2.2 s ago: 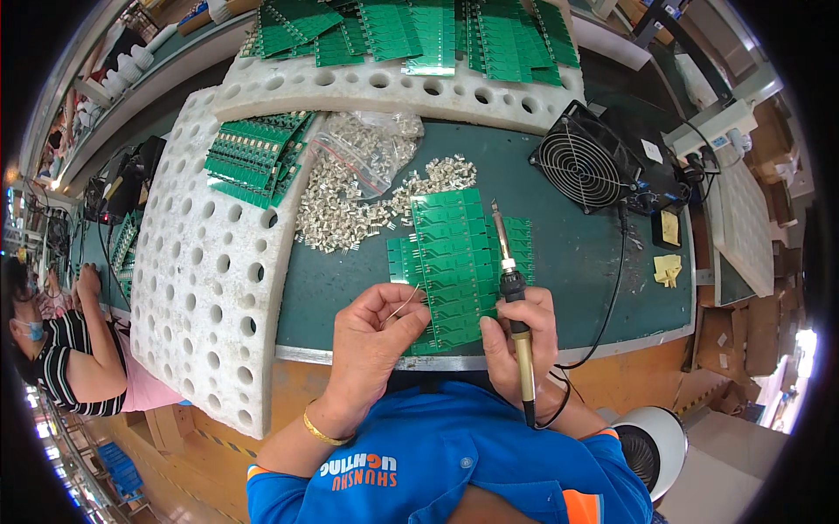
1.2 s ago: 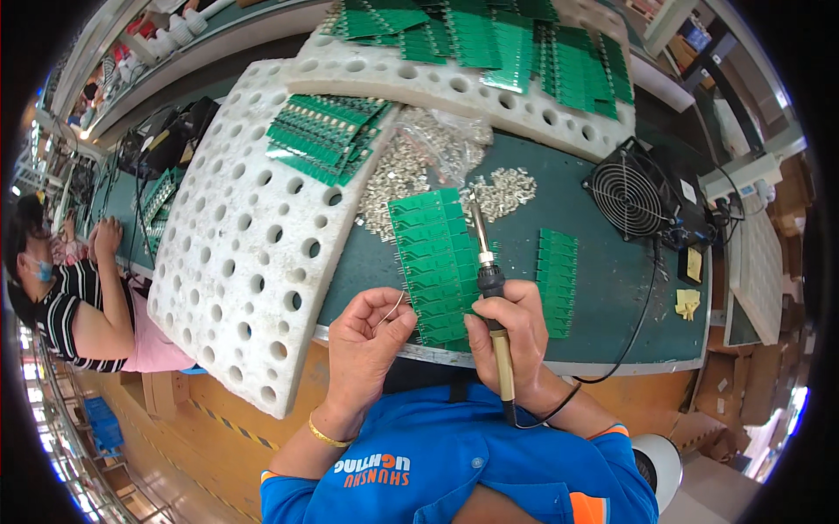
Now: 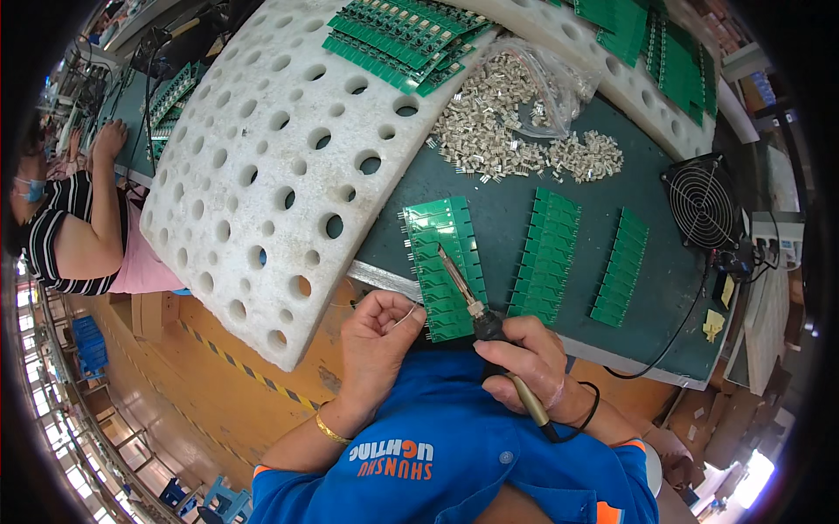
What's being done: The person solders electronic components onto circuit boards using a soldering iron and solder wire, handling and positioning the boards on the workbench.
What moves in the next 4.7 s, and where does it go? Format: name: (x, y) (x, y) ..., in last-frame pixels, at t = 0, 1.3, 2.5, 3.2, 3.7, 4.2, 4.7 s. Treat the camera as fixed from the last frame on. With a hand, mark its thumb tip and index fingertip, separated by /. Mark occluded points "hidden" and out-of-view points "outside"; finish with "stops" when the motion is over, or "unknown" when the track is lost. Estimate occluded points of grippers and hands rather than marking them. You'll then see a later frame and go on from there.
soldering iron: (494, 335) (481, 323) (502, 368) (498, 370) stops
solder wire: (402, 318) (410, 322) (422, 314) stops
right hand: (472, 390)/(478, 347) (454, 369)/(460, 333) (495, 388)/(490, 376) stops

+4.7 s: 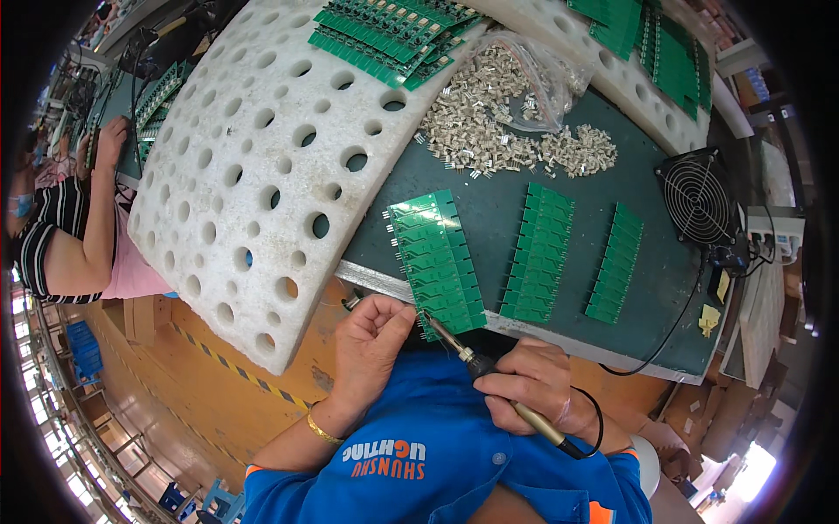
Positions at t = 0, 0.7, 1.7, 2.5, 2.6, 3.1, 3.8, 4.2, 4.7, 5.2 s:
soldering iron: (492, 376) (496, 374) (493, 328) (526, 322) (537, 317) (603, 283) (606, 282) (589, 284) (551, 287) (509, 325)
solder wire: (414, 313) (414, 313) (400, 315) (389, 311) (391, 315) (462, 327) (462, 285) (429, 289) (402, 304) (391, 309)
green circuit board panel: (437, 262) (436, 263) (438, 260) (440, 265) (447, 269) (532, 293) (532, 294) (515, 294) (477, 298) (445, 301)
left hand: (410, 311)/(410, 314) (411, 307)/(410, 314) (418, 310)/(411, 292) (412, 305)/(407, 282) (417, 311)/(411, 286) (488, 337)/(488, 307) (445, 288)/(455, 275) (457, 296)/(464, 287) (431, 309)/(435, 297) (411, 307)/(415, 299)
right hand: (487, 390)/(480, 381) (492, 387)/(482, 382) (458, 379)/(470, 343) (496, 337)/(503, 331) (504, 332)/(518, 325) (556, 306)/(592, 283) (560, 309)/(594, 287) (542, 312)/(578, 289) (506, 315)/(536, 294) (479, 363)/(493, 337)

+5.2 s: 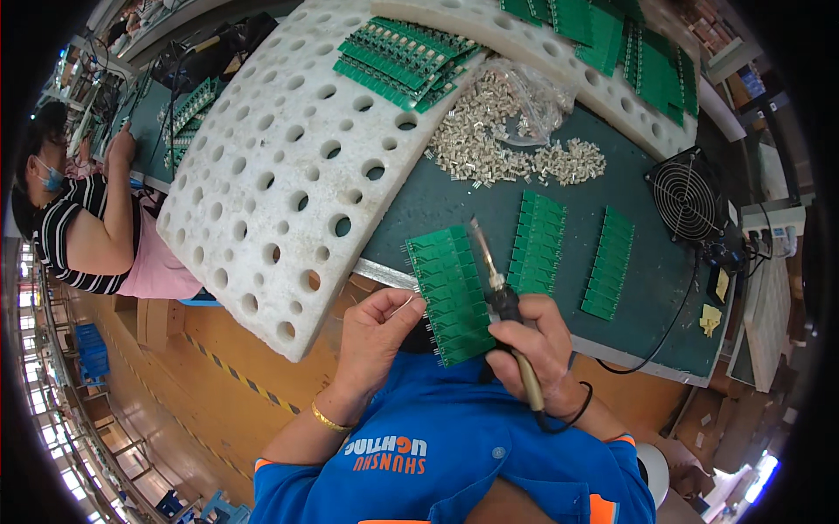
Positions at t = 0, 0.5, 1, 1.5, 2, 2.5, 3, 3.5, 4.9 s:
soldering iron: (507, 313) (500, 348) (496, 349) (496, 347) (497, 345) (517, 349) (508, 352) (513, 347) (516, 322)
solder wire: (402, 305) (404, 303) (403, 304) (402, 304) (403, 305) (402, 304) (403, 307) (403, 310) (424, 304)
left hand: (421, 302)/(424, 297) (421, 298)/(426, 297) (419, 300)/(426, 300) (421, 296)/(425, 297) (421, 295)/(425, 297) (421, 294)/(425, 298) (418, 302)/(422, 299) (414, 304)/(405, 295) (420, 308)/(407, 275)
right hand: (481, 350)/(492, 322) (495, 371)/(491, 346) (492, 374)/(484, 351) (493, 372)/(485, 348) (496, 368)/(487, 347) (513, 371)/(506, 348) (504, 375)/(497, 353) (509, 371)/(514, 346) (521, 341)/(506, 334)

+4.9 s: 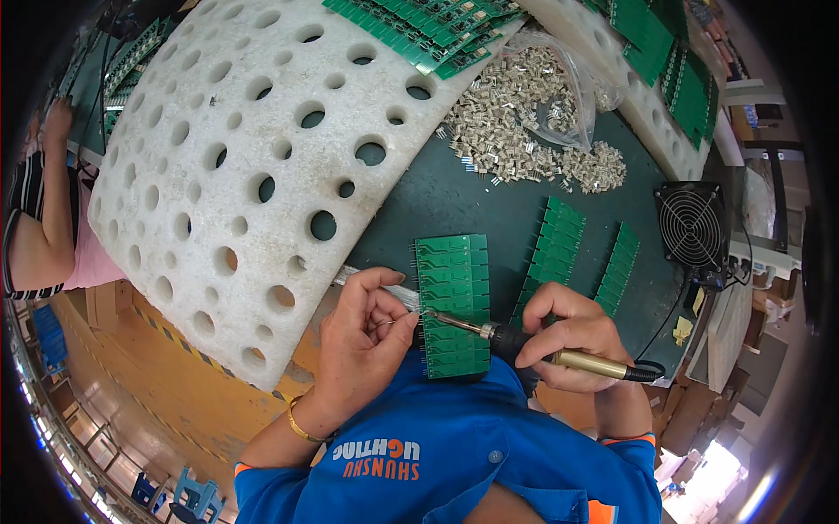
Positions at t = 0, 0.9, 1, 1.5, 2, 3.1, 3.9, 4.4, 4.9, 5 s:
soldering iron: (527, 347) (528, 335) (536, 339) (549, 333) (539, 356) (578, 348) (648, 289) (691, 252) (691, 219) (690, 217)
solder wire: (417, 314) (417, 313) (405, 309) (387, 314) (398, 330) hidden hidden hidden hidden hidden
green circuit board panel: (454, 305) (454, 305) (454, 305) (454, 305) (450, 303) (460, 312) (587, 335) (649, 290) (654, 245) (652, 242)
left hand: (411, 317)/(396, 278) (411, 316)/(396, 272) (409, 314)/(389, 268) (396, 316)/(381, 283) (419, 325)/(420, 312) (426, 331)/(426, 326) (542, 363)/(538, 342) (590, 307)/(590, 287) (600, 266)/(599, 251) (600, 264)/(599, 250)
right hand: (529, 364)/(519, 364) (535, 351)/(524, 349) (543, 354)/(534, 352) (547, 358)/(544, 342) (536, 415)/(525, 366) (561, 411)/(560, 358) (601, 302)/(636, 293) (656, 261)/(680, 250) (660, 224)/(681, 216) (660, 223)/(678, 215)

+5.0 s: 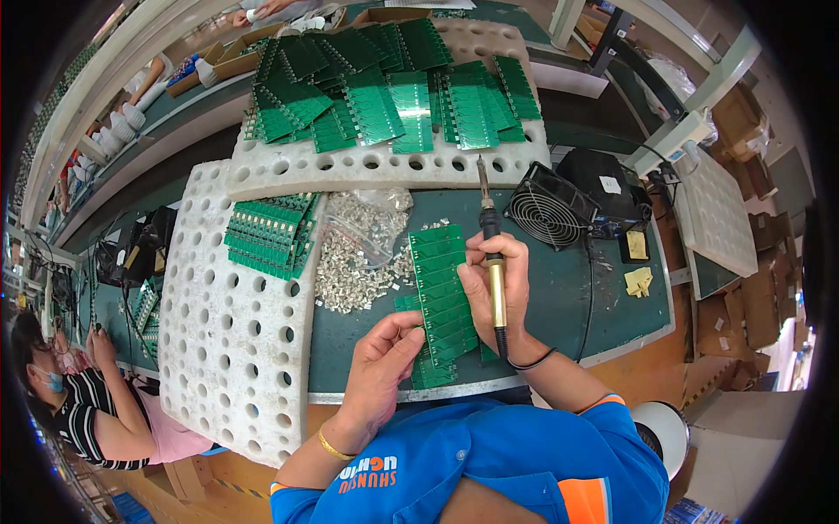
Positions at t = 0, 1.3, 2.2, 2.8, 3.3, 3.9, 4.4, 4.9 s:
green circuit board panel: (443, 293) (433, 292) (431, 295) (434, 299) (432, 304) (433, 307) stops
left hand: (419, 330)/(428, 317) (407, 324)/(417, 312) (407, 331)/(414, 320) (408, 337)/(412, 322) (407, 339)/(412, 325) (409, 341)/(416, 330) stops
right hand: (459, 267)/(479, 244) (448, 262)/(465, 239) (446, 269)/(463, 246) (449, 281)/(474, 257) (449, 287)/(475, 263) (449, 284)/(472, 262) (450, 281)/(470, 257) (451, 279)/(466, 253)

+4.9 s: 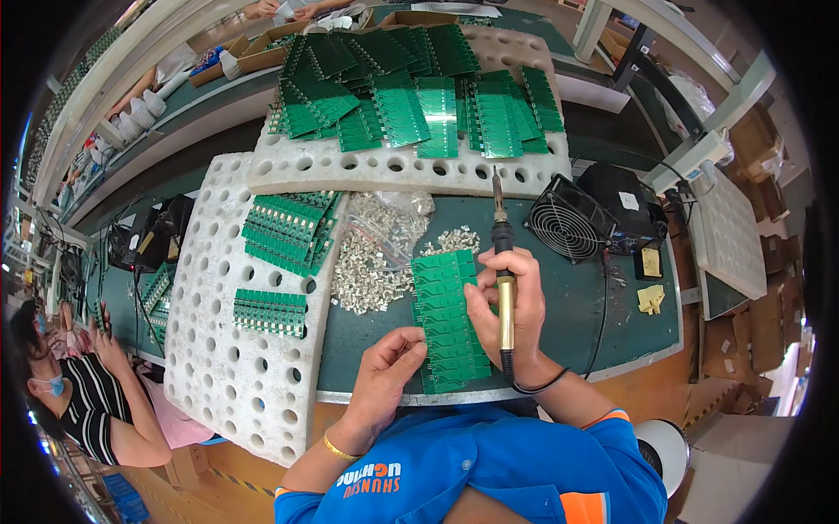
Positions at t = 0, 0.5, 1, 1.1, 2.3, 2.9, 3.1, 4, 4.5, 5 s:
soldering iron: (503, 250) (502, 249) (509, 248) (508, 250) (561, 297) (558, 315) (556, 325) (500, 384) (505, 374) (499, 367)
solder wire: hidden hidden hidden hidden (417, 128) (391, 126) (386, 209) (468, 409) (472, 402) (274, 405)
green circuit board panel: (450, 317) (450, 317) (450, 310) (449, 311) (449, 46) (454, 50) hidden hidden hidden hidden
left hand: (422, 346)/(433, 337) (422, 347)/(432, 336) (435, 366)/(440, 356) (439, 369)/(443, 360) (448, 59)/(438, 72) (422, 43)/(420, 50) (427, 133)/(428, 105) (463, 407)/(469, 423) (462, 407)/(467, 416) (260, 351)/(266, 355)
right hand: (470, 286)/(488, 261) (468, 285)/(486, 258) (471, 281)/(495, 257) (471, 281)/(495, 257) (528, 316)/(551, 305) (528, 337)/(551, 325) (532, 354)/(545, 337) (467, 411)/(481, 400) (479, 395)/(484, 394) (468, 394)/(480, 389)

